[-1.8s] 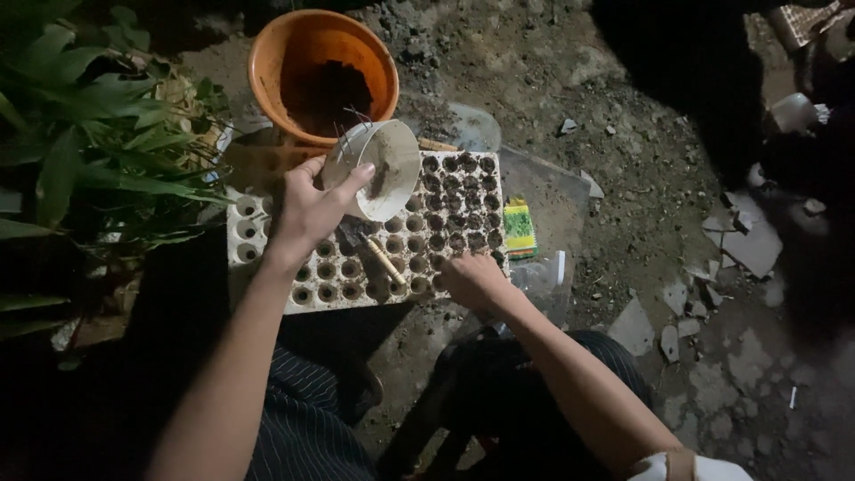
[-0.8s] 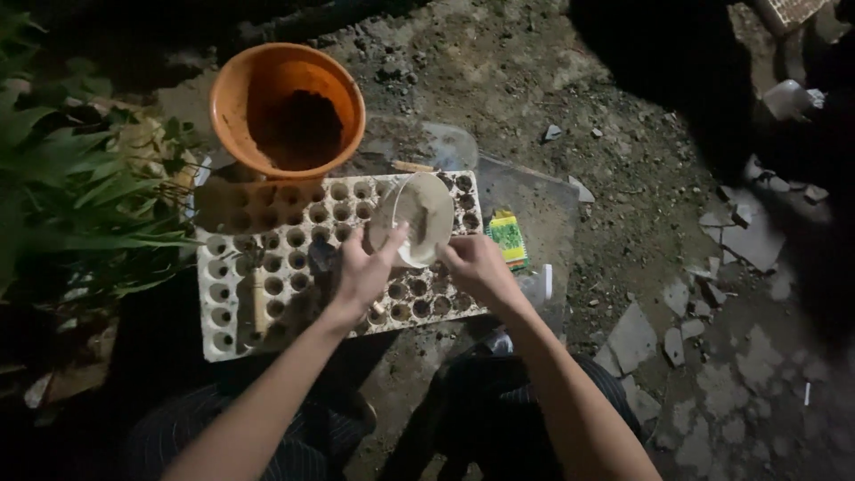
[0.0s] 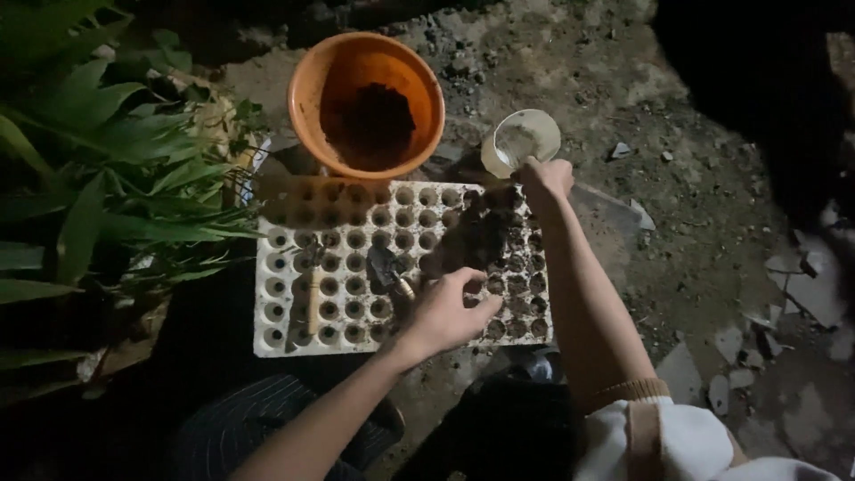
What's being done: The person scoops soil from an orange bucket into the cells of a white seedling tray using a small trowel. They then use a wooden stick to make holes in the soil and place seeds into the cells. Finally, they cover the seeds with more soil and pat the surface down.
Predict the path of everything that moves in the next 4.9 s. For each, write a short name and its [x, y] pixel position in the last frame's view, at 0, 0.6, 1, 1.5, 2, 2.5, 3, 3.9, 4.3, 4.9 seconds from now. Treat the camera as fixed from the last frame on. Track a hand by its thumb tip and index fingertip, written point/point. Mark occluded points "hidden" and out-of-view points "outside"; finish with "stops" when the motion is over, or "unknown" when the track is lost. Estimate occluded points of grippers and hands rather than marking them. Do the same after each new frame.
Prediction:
orange bucket: [366, 106] [366, 106] [366, 106] [366, 106] [366, 106] [366, 106] [366, 106] [373, 120] [420, 285] [436, 279]
small trowel with wooden handle: [398, 279] [398, 279] [398, 279] [413, 289] [502, 313] [502, 317] [491, 258] [546, 242] [473, 293] [456, 321]
mini rake with wooden handle: [313, 286] [313, 286] [313, 286] [312, 279] [327, 273] [341, 271] [318, 293] [318, 293] hidden hidden
left hand: [508, 310]/[487, 285] [389, 252]/[372, 255] [337, 318]/[324, 316] [326, 306]/[290, 311] [323, 295]/[313, 291] [341, 300]/[326, 289] [336, 175]/[324, 195] [338, 183]/[307, 191] [356, 293]/[348, 299] [360, 277]/[357, 293]
right hand: [535, 166]/[530, 178] [539, 282]/[533, 271] [440, 343]/[452, 338] [428, 316]/[425, 313] [483, 336]/[488, 333] [480, 338]/[495, 337] [502, 284]/[473, 283] [529, 263]/[522, 248] [499, 292]/[494, 292] [471, 312]/[464, 306]

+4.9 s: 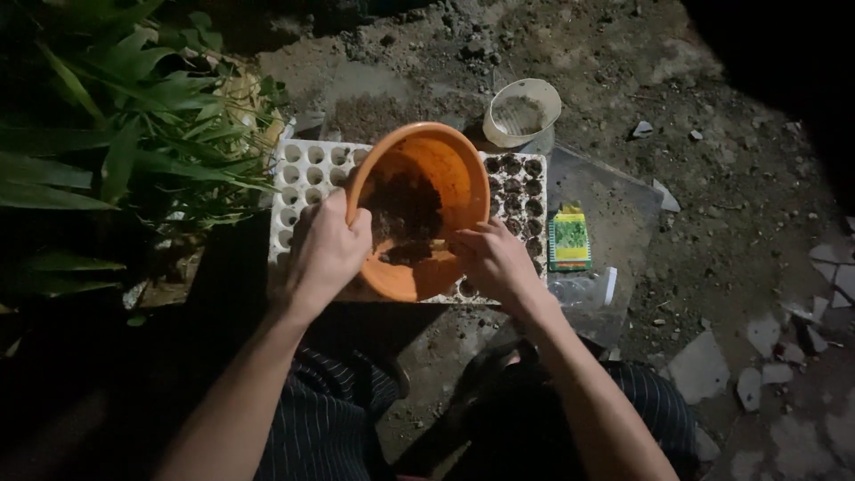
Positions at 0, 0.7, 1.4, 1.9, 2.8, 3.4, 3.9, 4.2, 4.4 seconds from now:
orange bucket: [417, 211] [376, 184] [367, 175] [367, 177] [378, 189] [401, 200] [405, 189] [369, 176] [355, 159]
small trowel with wooden handle: [434, 250] [505, 206] [486, 180] [508, 180] [500, 179] [418, 238] [408, 241] [490, 209] [513, 198]
left hand: [352, 211]/[351, 227] [324, 202]/[322, 211] [311, 201]/[313, 213] [309, 197]/[312, 212] [323, 204]/[323, 215] [336, 209]/[338, 223] [344, 197]/[339, 215] [310, 189]/[312, 207] [301, 180]/[303, 193]
right hand: [458, 255]/[453, 251] [525, 213]/[520, 232] [506, 231]/[503, 187] [514, 212]/[510, 203] [500, 232]/[494, 220] [452, 266]/[435, 235] [439, 268]/[422, 268] [511, 240]/[504, 228] [518, 236]/[518, 229]

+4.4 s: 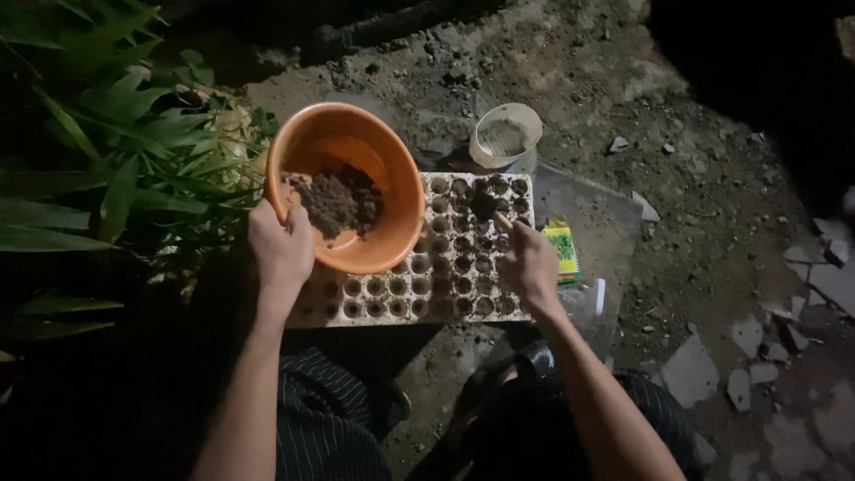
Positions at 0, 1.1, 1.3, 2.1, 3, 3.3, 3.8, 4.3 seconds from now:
orange bucket: [345, 188] [363, 182] [367, 186] [401, 225] [419, 215] [396, 197] [333, 167] [345, 170]
small trowel with wooden handle: [498, 218] [480, 232] [481, 231] [432, 253] [429, 259] [461, 242] [494, 236] [475, 254]
left hand: [292, 211]/[294, 223] [307, 206]/[308, 223] [312, 207]/[313, 224] [346, 226]/[344, 242] [357, 223]/[353, 243] [344, 210]/[344, 226] [278, 202]/[280, 222] [288, 201]/[293, 219]
right hand: [505, 254]/[505, 247] [492, 254]/[485, 256] [493, 259]/[487, 254] [473, 277]/[447, 254] [465, 281]/[444, 262] [491, 275]/[475, 256] [511, 270]/[502, 243] [483, 299]/[473, 269]

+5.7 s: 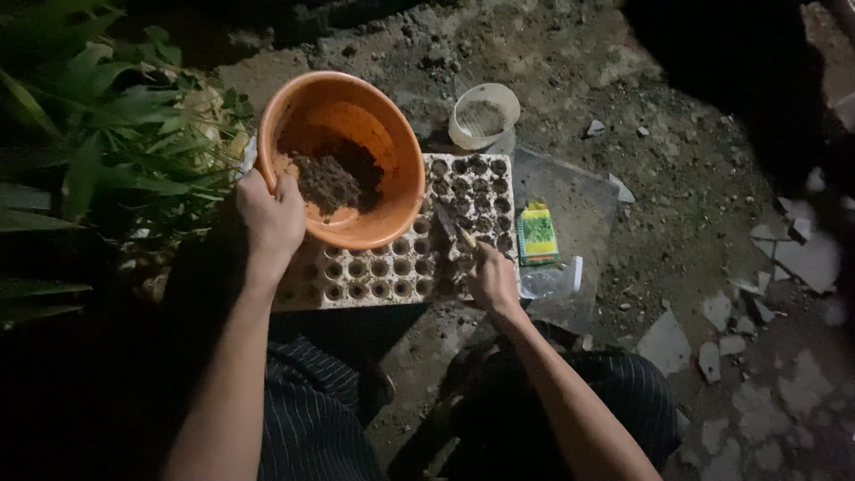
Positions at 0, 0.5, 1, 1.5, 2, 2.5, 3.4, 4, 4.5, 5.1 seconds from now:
orange bucket: [341, 160] [374, 189] [389, 208] [380, 201] [308, 180] [320, 193] [349, 195] stops
small trowel with wooden handle: [460, 231] [427, 214] [411, 236] [418, 246] [472, 234] [465, 254] [457, 251] [458, 257] [455, 253] [466, 256]
left hand: [279, 184]/[281, 197] [314, 192]/[311, 209] [326, 190]/[327, 212] [319, 201]/[317, 221] [247, 202]/[258, 217] [262, 206]/[270, 220] [289, 207]/[296, 218] [287, 210]/[294, 219] [293, 211]/[293, 227] [294, 209]/[299, 220]
right hand: [479, 263]/[473, 251] [481, 237]/[453, 217] [448, 258]/[424, 230] [460, 273]/[430, 256] [493, 261]/[486, 244] [467, 290]/[468, 279] [466, 279]/[458, 272] [470, 282]/[460, 280] [463, 272]/[456, 279] [464, 298]/[474, 289]

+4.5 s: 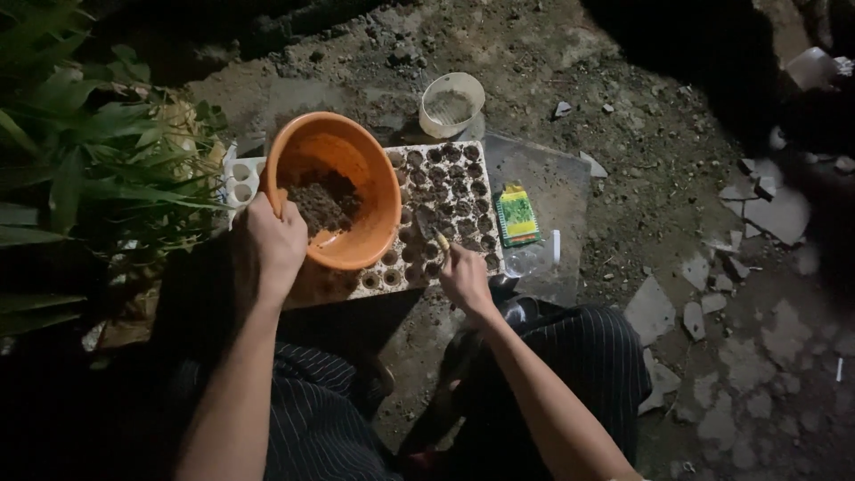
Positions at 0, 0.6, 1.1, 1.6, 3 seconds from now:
orange bucket: [333, 190] [335, 190] [353, 202] [368, 210] [310, 187]
small trowel with wooden handle: [440, 238] [450, 240] [392, 226] [382, 245] [437, 278]
left hand: [277, 210]/[279, 224] [278, 207]/[284, 217] [287, 214]/[290, 232] [300, 209]/[305, 236] [245, 209]/[244, 230]
right hand: [449, 255]/[443, 263] [453, 280]/[462, 270] [436, 249]/[421, 225] [421, 264]/[400, 237] [444, 323]/[438, 281]

